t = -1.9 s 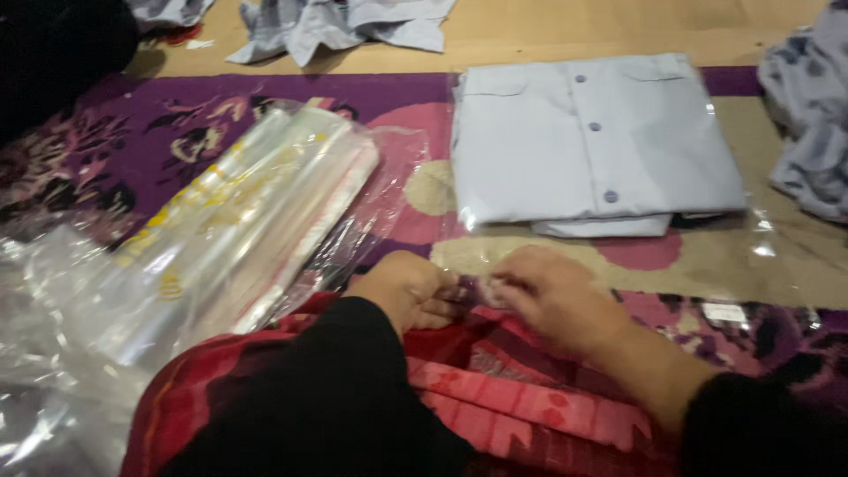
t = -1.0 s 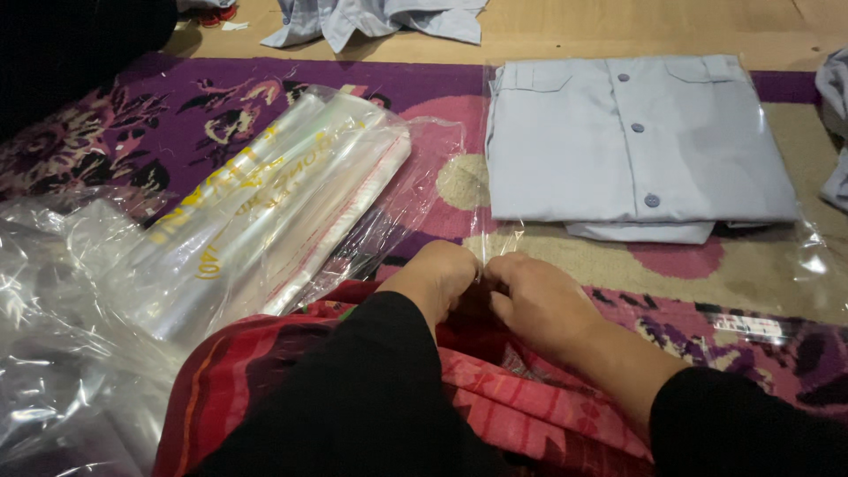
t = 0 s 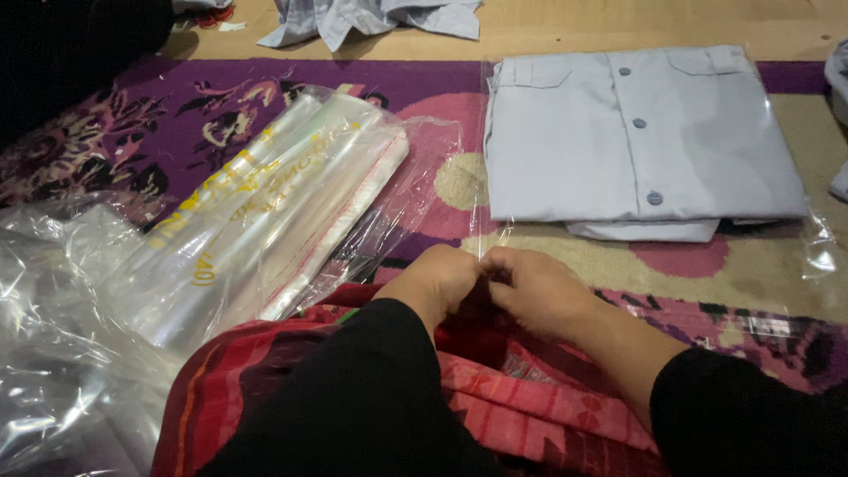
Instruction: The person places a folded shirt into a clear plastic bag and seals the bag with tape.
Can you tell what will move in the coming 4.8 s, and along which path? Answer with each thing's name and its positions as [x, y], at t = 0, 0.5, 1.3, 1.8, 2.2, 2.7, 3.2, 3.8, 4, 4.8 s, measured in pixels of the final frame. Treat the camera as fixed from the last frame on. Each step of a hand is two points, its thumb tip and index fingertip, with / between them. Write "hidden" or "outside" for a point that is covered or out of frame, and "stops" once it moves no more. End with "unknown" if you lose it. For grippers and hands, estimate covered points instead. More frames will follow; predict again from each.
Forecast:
folded light blue shirt in clear plastic bag: [641, 143] [642, 143] [642, 146] [643, 145] [662, 153] [653, 147] [668, 151] stops
left hand: [474, 271]/[470, 274] [481, 264]/[470, 263] [457, 275]/[450, 276] [456, 270]/[452, 269] [577, 276]/[576, 256] [607, 308]/[578, 285] [675, 304]/[668, 297] [807, 352]/[818, 288] [804, 355]/[774, 322] [574, 255]/[612, 216]
right hand: [486, 290]/[477, 280] [498, 292]/[493, 287] [494, 303]/[482, 299] [621, 258]/[653, 238] [617, 301]/[596, 298] [762, 250]/[743, 277] [752, 315]/[753, 328] outside outside outside

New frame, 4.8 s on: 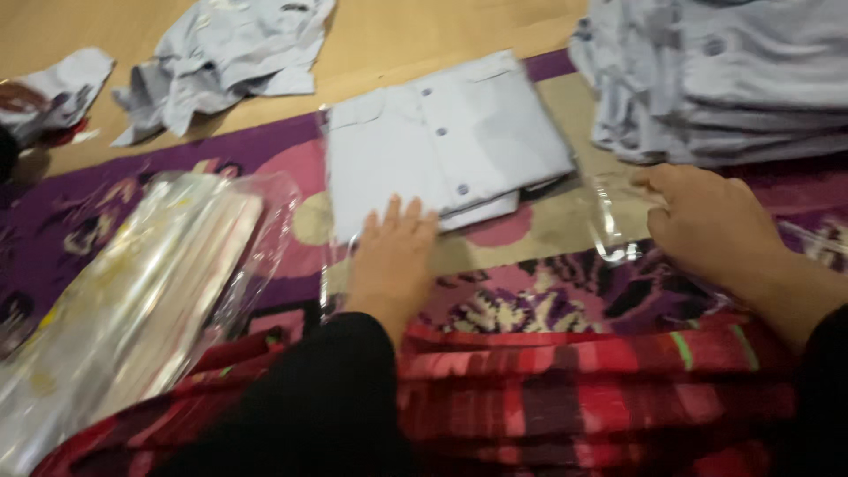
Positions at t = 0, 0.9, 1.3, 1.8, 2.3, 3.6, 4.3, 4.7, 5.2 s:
folded light blue shirt in clear plastic bag: [445, 150] [439, 153] [439, 151] [443, 154] [439, 156] [440, 166] [435, 165] [445, 166] [435, 166]
left hand: [409, 253]/[433, 212] [349, 298]/[361, 253] [349, 300]/[361, 253] [330, 303]/[360, 277] [326, 257]/[335, 268] [467, 328]/[473, 332] [485, 303]/[491, 299] [484, 336]/[484, 339] [472, 314]/[481, 274]
right hand: [661, 214]/[638, 181] [602, 219]/[563, 183] [585, 196]/[570, 158] [589, 219]/[578, 199] [590, 180]/[579, 186] [496, 308]/[492, 296] [493, 274]/[499, 270] [510, 285]/[512, 280] [508, 232]/[512, 219]

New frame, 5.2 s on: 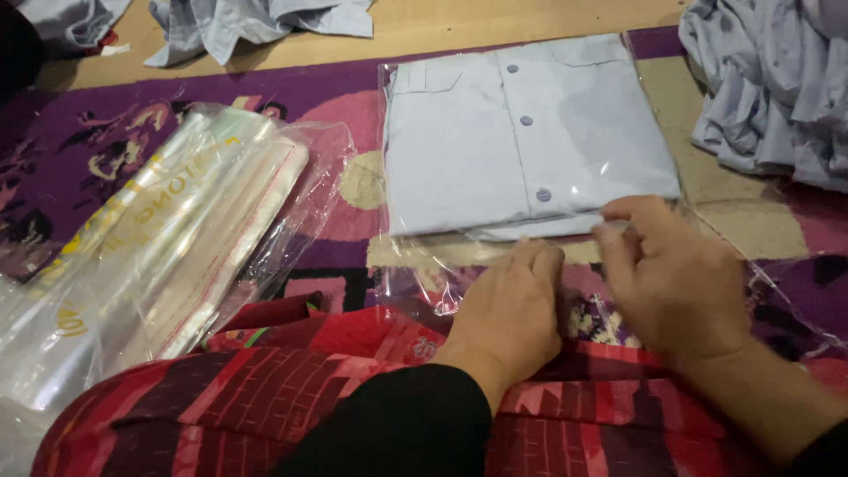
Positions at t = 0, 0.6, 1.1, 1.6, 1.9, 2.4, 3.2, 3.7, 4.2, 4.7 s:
left hand: [540, 314]/[558, 272] [582, 303]/[559, 245] [610, 335]/[557, 260] [581, 315]/[551, 248] [571, 323]/[559, 287] [571, 313]/[554, 320] [391, 232]/[360, 257] [365, 251]/[425, 216] [383, 290]/[414, 263] [381, 269]/[384, 257]
right hand: [604, 230]/[609, 216] [559, 219]/[550, 192] [563, 196]/[550, 195] [592, 232]/[592, 242] [571, 253]/[564, 239] [591, 272]/[579, 268] [677, 204]/[684, 218] [722, 242]/[686, 192] [703, 246]/[666, 224] [711, 236]/[686, 218]

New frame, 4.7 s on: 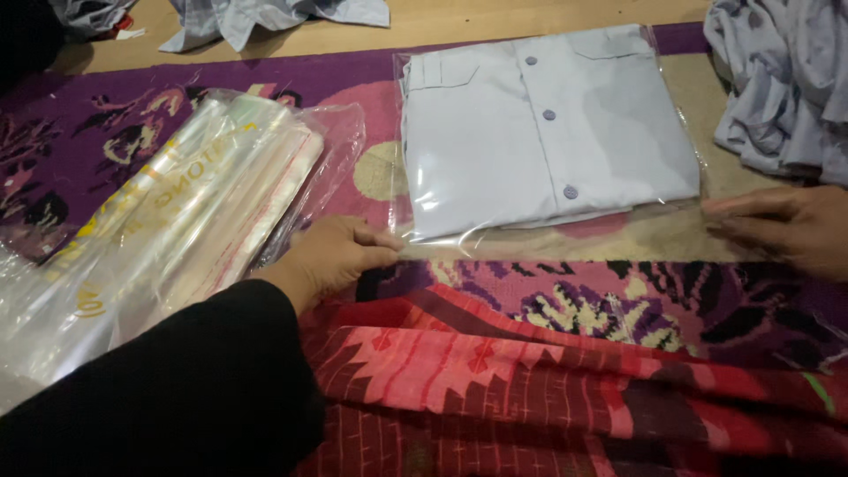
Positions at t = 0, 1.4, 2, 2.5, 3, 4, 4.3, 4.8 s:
folded light blue shirt in clear plastic bag: [549, 133] [554, 134] [551, 131] [550, 129] [554, 130] [557, 44] [486, 162] [512, 177]
left hand: [396, 257]/[399, 246] [389, 198]/[379, 213] [398, 188]/[397, 196] [525, 213]/[495, 168] [551, 248]/[485, 161] [400, 102]/[459, 59] [410, 256]/[394, 232] [352, 289]/[353, 286]
right hand: [731, 233]/[706, 214] [733, 165]/[735, 192] [713, 178]/[721, 194] [727, 159]/[764, 153] [666, 167]/[691, 158] [666, 154]/[653, 166] [627, 221]/[676, 193] [675, 249]/[669, 251]

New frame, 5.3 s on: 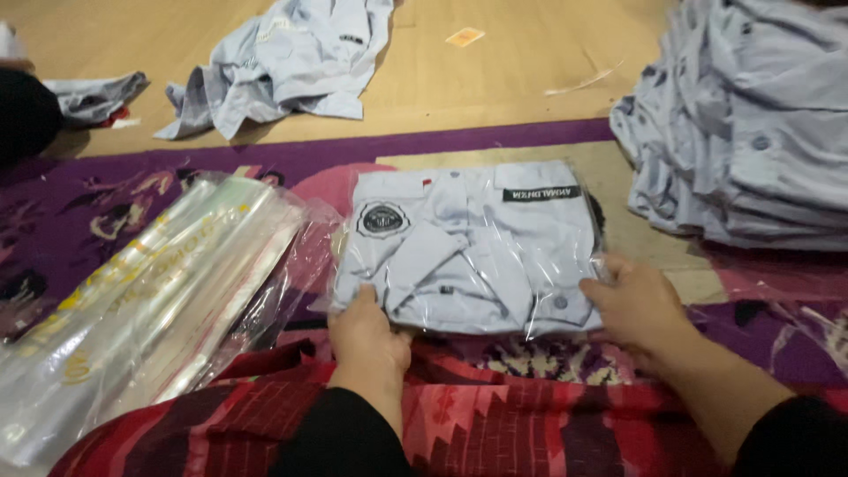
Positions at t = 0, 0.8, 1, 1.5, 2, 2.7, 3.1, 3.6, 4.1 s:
folded light blue shirt in clear plastic bag: [468, 248] [831, 210] outside hidden hidden hidden outside hidden hidden
folded uniform shirt with DAFA name tag: [788, 99] [788, 99] [788, 99] [788, 99] [788, 99] [788, 99] [788, 99] outside outside
left hand: [372, 285]/[350, 283] [558, 200]/[551, 182] [756, 186]/[722, 157] outside outside outside outside [701, 243]/[699, 234] [785, 175]/[751, 160]
right hand: [585, 284]/[577, 274] outside outside unknown

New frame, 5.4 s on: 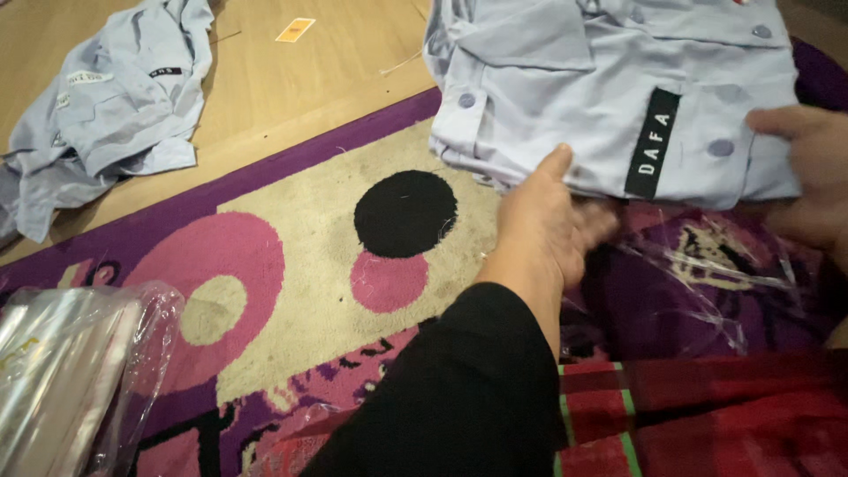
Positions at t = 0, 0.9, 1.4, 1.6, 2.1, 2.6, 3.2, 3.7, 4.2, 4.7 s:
folded uniform shirt with DAFA name tag: [616, 93] [525, 155] [283, 321] [270, 324] [272, 320] [269, 318] [238, 332] [235, 332] [245, 334] [258, 328]
left hand: [572, 143]/[585, 165] [393, 190]/[389, 173] [210, 350]/[196, 349] [195, 383]/[207, 377] [273, 336]/[267, 335] [228, 349]/[238, 354] [270, 362]/[259, 348] [249, 357]/[252, 360] [231, 371]/[228, 382] [231, 375]/[217, 381]
right hand: [752, 128]/[760, 136] [726, 112]/[690, 95] [439, 278]/[470, 254] [455, 274]/[468, 246] [431, 300]/[438, 255] [416, 307]/[421, 270] [241, 349]/[238, 338] [263, 321]/[262, 326] [362, 316]/[385, 302] [374, 320]/[375, 279]

